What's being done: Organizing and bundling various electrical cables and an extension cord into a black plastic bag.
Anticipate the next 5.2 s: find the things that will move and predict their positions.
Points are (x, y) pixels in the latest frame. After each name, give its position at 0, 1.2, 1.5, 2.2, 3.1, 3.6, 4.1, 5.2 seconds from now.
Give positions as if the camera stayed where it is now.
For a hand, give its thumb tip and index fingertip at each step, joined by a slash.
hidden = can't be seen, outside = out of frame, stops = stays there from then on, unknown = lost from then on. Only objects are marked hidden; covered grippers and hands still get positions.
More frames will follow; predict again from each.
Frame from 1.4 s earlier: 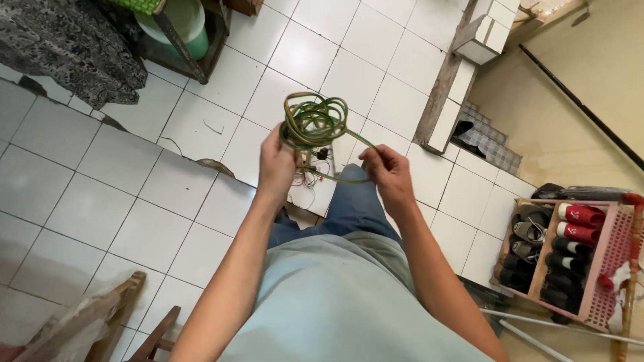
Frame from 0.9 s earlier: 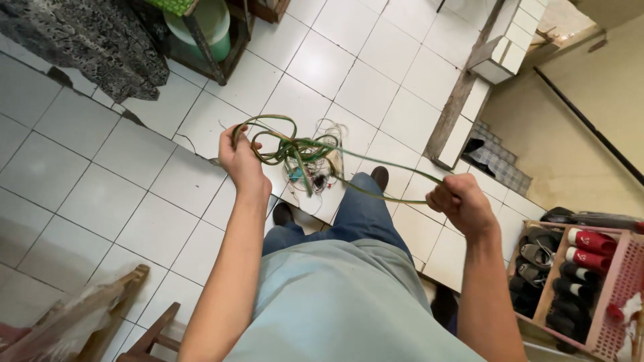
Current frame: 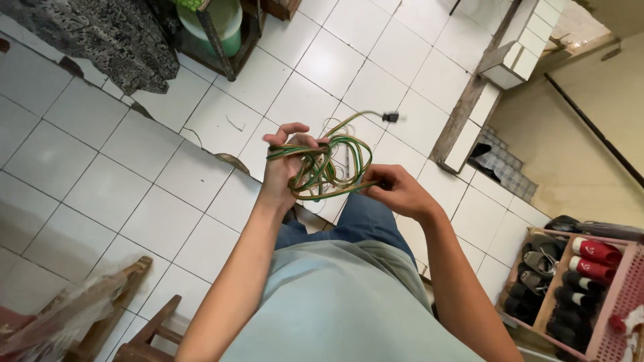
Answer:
green extension cord with beige socket strip: (327, 166) (320, 164) (306, 168) (323, 145) (344, 147) (333, 147) (332, 141) (345, 170)
left hand: (264, 133)/(304, 129) (240, 130)/(312, 116) (260, 117)/(305, 132) (220, 141)/(219, 139) (346, 118)/(352, 135) (313, 154)/(300, 158) (235, 130)/(220, 147) (365, 140)/(353, 144)
right hand: (368, 187)/(368, 191) (352, 153)/(352, 130) (352, 160)/(358, 157) (473, 127)/(475, 117) (329, 167)/(322, 139) (478, 114)/(456, 101) (521, 113)/(519, 123) (341, 176)/(344, 152)

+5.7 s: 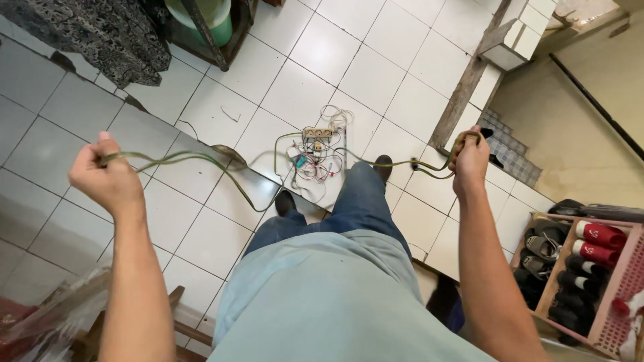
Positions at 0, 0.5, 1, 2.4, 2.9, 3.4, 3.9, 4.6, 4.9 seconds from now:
green extension cord with beige socket strip: (264, 191) (307, 179) (309, 145) (381, 166) (359, 156) (342, 181) (391, 144) (433, 150) (449, 108)
left hand: (106, 138)/(130, 158) (319, 179)/(325, 172) (300, 150)/(298, 133) (349, 194)/(348, 192) (337, 151)/(342, 160) (320, 176)/(324, 177) (354, 239)/(355, 236) (414, 176)/(420, 193) (455, 182)/(447, 186)
right hand: (483, 130)/(465, 140) (322, 160)/(325, 177) (311, 165)/(327, 196) (411, 106)/(391, 107) (405, 146)/(396, 183) (337, 178)/(344, 210) (449, 80)/(429, 97) (457, 101)/(486, 128) (427, 114)/(418, 124)

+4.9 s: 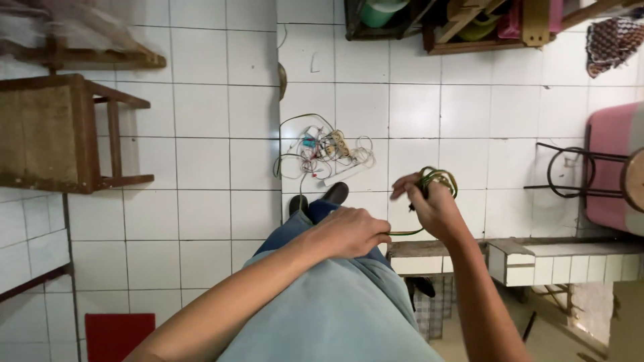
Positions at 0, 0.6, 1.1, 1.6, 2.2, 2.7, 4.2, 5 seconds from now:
green extension cord with beige socket strip: (435, 186) (485, 183) (393, 217) (318, 257) (324, 222) (300, 219) (245, 266) (313, 216)
left hand: (387, 240)/(379, 239) (405, 236)/(400, 235) (378, 217)/(379, 218) (313, 235)/(305, 228) (268, 244)/(268, 238) (276, 222)/(276, 218) (261, 211)/(262, 212) (278, 238)/(278, 236)
right hand: (418, 174)/(405, 175) (524, 145)/(499, 166) (453, 211)/(440, 246) (339, 228)/(326, 278) (283, 211)/(289, 220) (352, 225)/(326, 263) (269, 268)/(264, 302) (348, 215)/(324, 236)

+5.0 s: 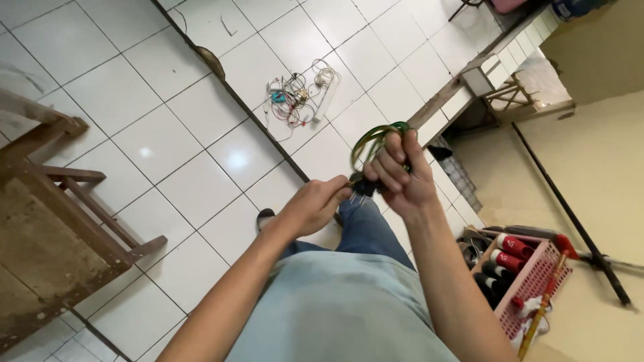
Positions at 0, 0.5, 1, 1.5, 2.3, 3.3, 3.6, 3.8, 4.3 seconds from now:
green extension cord with beige socket strip: (378, 153) (333, 208) (282, 240) (205, 322) outside hidden hidden hidden hidden
left hand: (348, 191)/(344, 192) (326, 193)/(331, 173) (257, 234)/(287, 209) (229, 339)/(186, 309) unknown
right hand: (420, 130)/(403, 160) (366, 182)/(363, 219) (308, 258)/(312, 251) (251, 332)/(246, 328) outside unknown

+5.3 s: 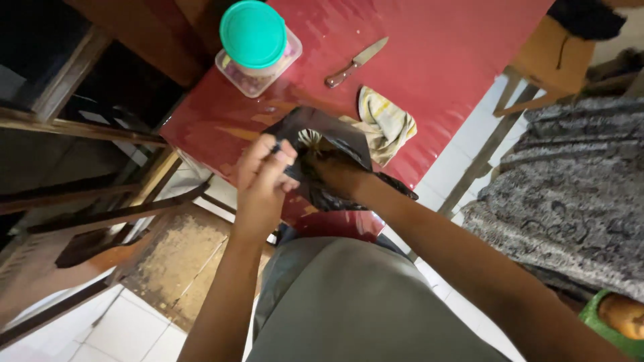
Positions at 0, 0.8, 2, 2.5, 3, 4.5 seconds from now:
black plastic bag: (330, 159) (341, 152) (346, 136) (358, 133) (353, 130) (397, 148)
bundled cream cable: (310, 139) (310, 139) (310, 139) (378, 113) (371, 110) (399, 135)
left hand: (281, 153)/(287, 150) (294, 156)/(298, 159) (324, 186)/(323, 174) (326, 176)/(324, 170) (325, 179)/(325, 174) (348, 126)/(343, 112)
right hand: (310, 169)/(304, 157) (312, 168)/(306, 151) (328, 179)/(334, 158) (344, 151)/(349, 149) (339, 149)/(346, 147) (450, 171)/(447, 166)

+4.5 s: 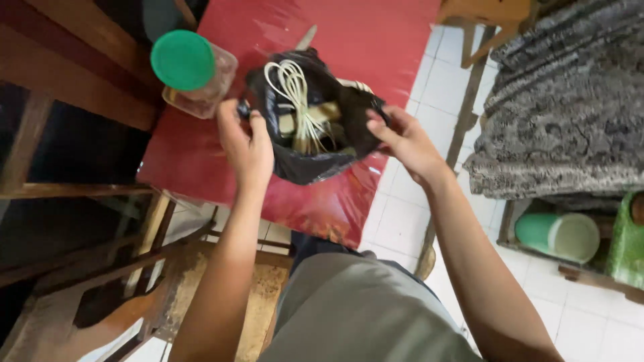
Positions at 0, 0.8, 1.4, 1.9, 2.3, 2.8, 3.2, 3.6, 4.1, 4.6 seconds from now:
black plastic bag: (310, 119) (329, 188) hidden hidden hidden hidden hidden hidden hidden hidden
bundled cream cable: (299, 106) (318, 177) hidden hidden hidden hidden hidden hidden hidden hidden
beige plug adapter with black cable: hidden (485, 349) (485, 349) (485, 349) (485, 349) (485, 349) (485, 349) (485, 349) outside outside
left hand: (254, 115)/(244, 103) (474, 288)/(474, 285) outside outside outside outside outside outside outside outside
right hand: (373, 122)/(370, 118) (510, 290)/(500, 287) outside outside outside outside outside outside outside outside

